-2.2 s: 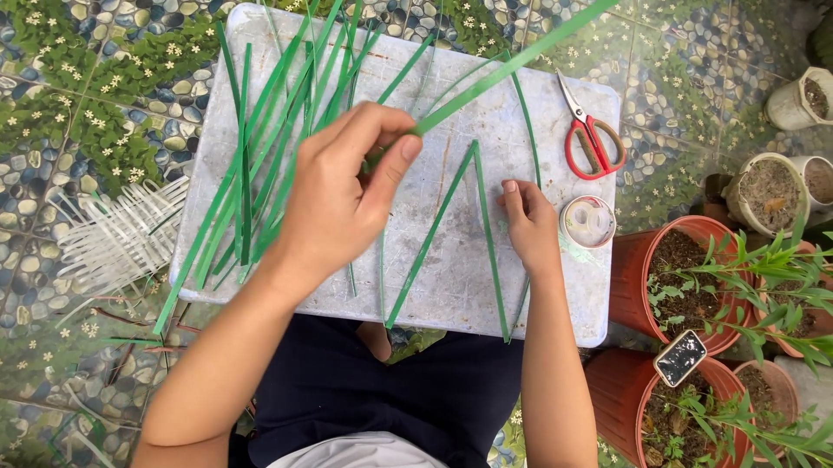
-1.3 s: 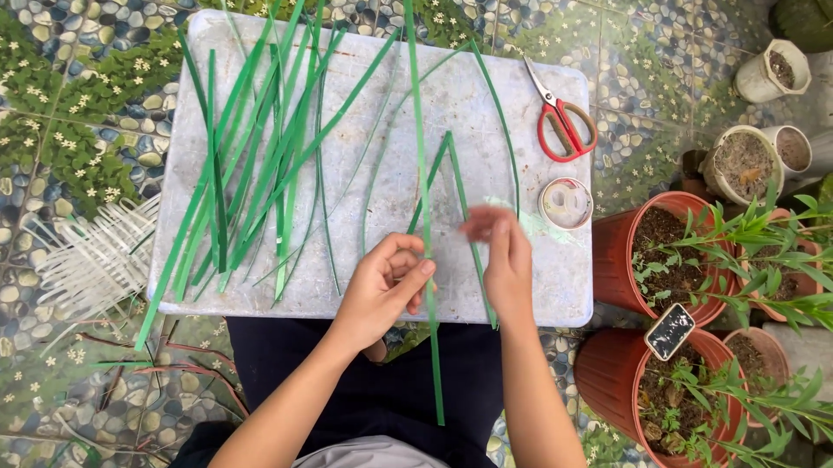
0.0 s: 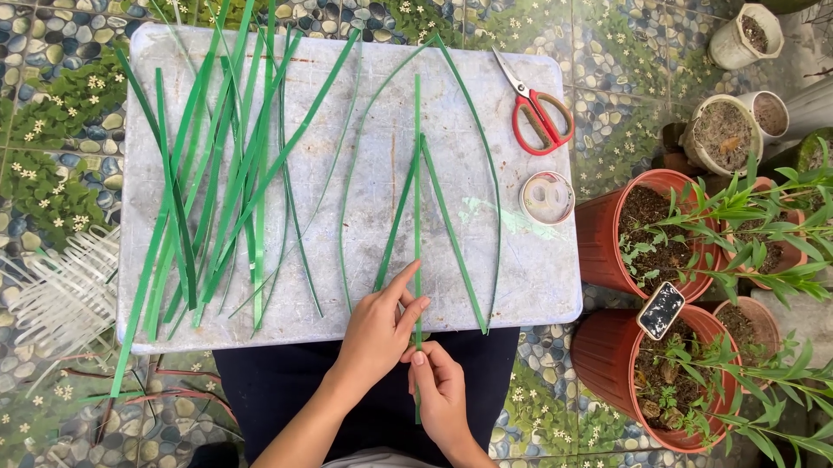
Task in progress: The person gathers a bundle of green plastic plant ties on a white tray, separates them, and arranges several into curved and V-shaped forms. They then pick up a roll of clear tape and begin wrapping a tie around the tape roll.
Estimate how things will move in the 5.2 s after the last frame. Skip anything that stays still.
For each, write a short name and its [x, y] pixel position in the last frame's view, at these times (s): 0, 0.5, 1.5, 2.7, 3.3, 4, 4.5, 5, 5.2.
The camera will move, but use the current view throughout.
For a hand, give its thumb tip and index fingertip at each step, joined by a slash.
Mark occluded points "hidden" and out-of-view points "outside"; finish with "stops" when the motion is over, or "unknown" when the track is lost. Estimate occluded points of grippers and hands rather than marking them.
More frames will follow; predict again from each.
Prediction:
long green plastic strip: [418, 227] [427, 228] [453, 193] [518, 272] [535, 362] [567, 361] [566, 349] [559, 308] [568, 327]
left hand: [426, 302]/[420, 260] [421, 299]/[415, 257] [448, 343]/[442, 287] [468, 339]/[500, 298] [469, 352]/[524, 346] [469, 356]/[519, 345] [471, 351]/[514, 328] [469, 347]/[505, 313] [469, 348]/[507, 318]
right hand: [417, 352]/[403, 364] [429, 339]/[407, 341] [437, 368]/[426, 365] [456, 353]/[442, 359] [461, 364]/[449, 363] [460, 365]/[449, 376] [459, 365]/[444, 371] [458, 362]/[447, 379] [457, 365]/[446, 379]

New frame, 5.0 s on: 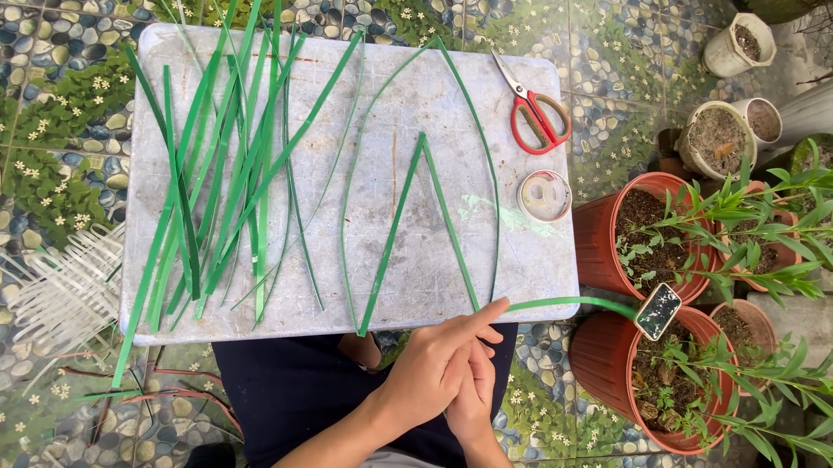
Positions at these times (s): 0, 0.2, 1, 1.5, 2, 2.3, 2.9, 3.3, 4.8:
long green plastic strip: [557, 300] [566, 319] [546, 358] [577, 336] [521, 384] [559, 358] [570, 258] [465, 188] [440, 191]
left hand: [469, 338]/[504, 304] [469, 339]/[506, 309] [465, 343]/[507, 331] [465, 342]/[509, 326] [466, 343]/[499, 354] [470, 342]/[508, 314] [472, 341]/[506, 309] [459, 307]/[475, 300] [436, 297]/[434, 312]
right hand: [458, 355]/[447, 373] [457, 359]/[446, 372] [454, 357]/[440, 365] [456, 360]/[442, 366] [454, 363]/[438, 364] [459, 356]/[439, 356] [461, 359]/[441, 356] [453, 346]/[438, 361] [435, 341]/[418, 353]

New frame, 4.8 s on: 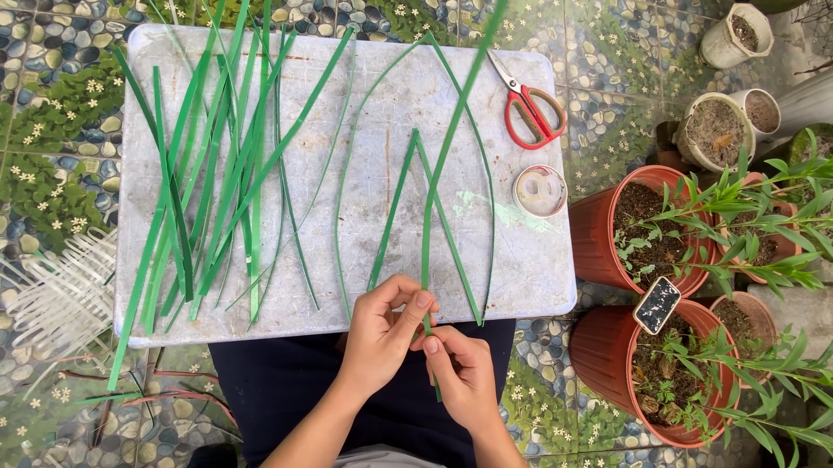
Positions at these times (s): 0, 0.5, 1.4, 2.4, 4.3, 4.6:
long green plastic strip: [432, 189] [386, 179] [396, 179] [499, 260] [595, 380] [578, 344]
left hand: [429, 296]/[427, 311] [414, 293]/[401, 323] [427, 299]/[422, 320] [489, 319]/[475, 337] [525, 368]/[501, 381] [543, 375]/[507, 367]
right hand: [429, 340]/[413, 352] [424, 346]/[411, 359] [433, 343]/[420, 353] [454, 348]/[450, 369] unknown

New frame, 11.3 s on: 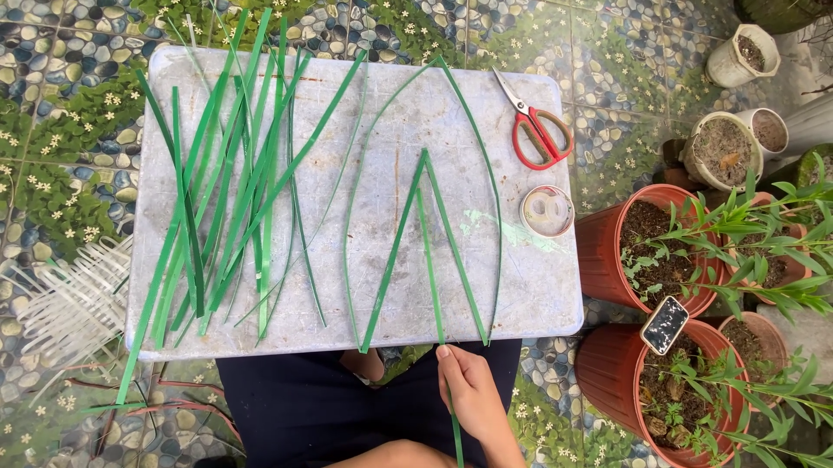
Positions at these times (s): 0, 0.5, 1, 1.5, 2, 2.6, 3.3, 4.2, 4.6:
long green plastic strip: [440, 331] [468, 319] [516, 294] [667, 343] [604, 218] [679, 270] [712, 276] [658, 231] [730, 281]
right hand: [438, 346]/[448, 392] [466, 336]/[466, 382] [512, 347]/[492, 379] [626, 365]/[602, 377] [503, 364]/[486, 348] [519, 370]/[490, 364] [582, 354]/[556, 370] [635, 347]/[601, 374] [667, 361]/[620, 384]

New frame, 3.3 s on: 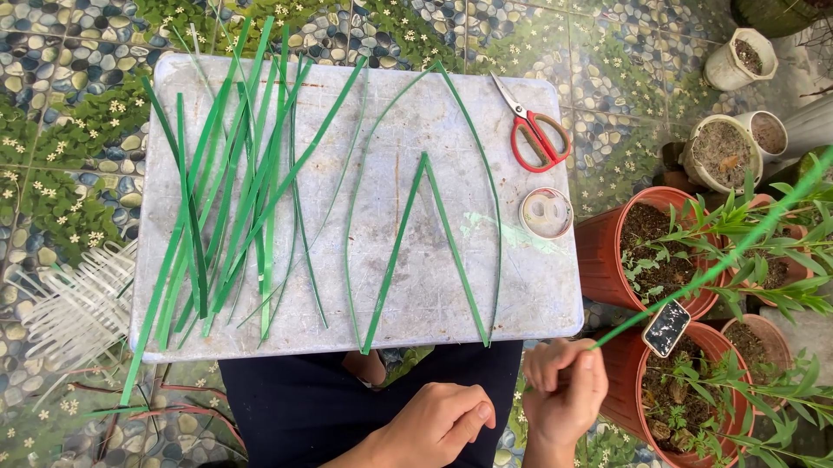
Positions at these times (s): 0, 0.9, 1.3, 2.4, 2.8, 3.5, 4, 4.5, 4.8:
long green plastic strip: [709, 276] [656, 232] [728, 281] [731, 322] [696, 282] [682, 289] [751, 274] [740, 309] [727, 276]
right hand: [583, 354]/[558, 370] [635, 347]/[602, 374] [667, 361]/[621, 385] [673, 357]/[624, 380] [645, 329]/[604, 361] [655, 323]/[619, 320] [689, 366]/[643, 360] [678, 350]/[651, 322] [658, 321]/[617, 320]

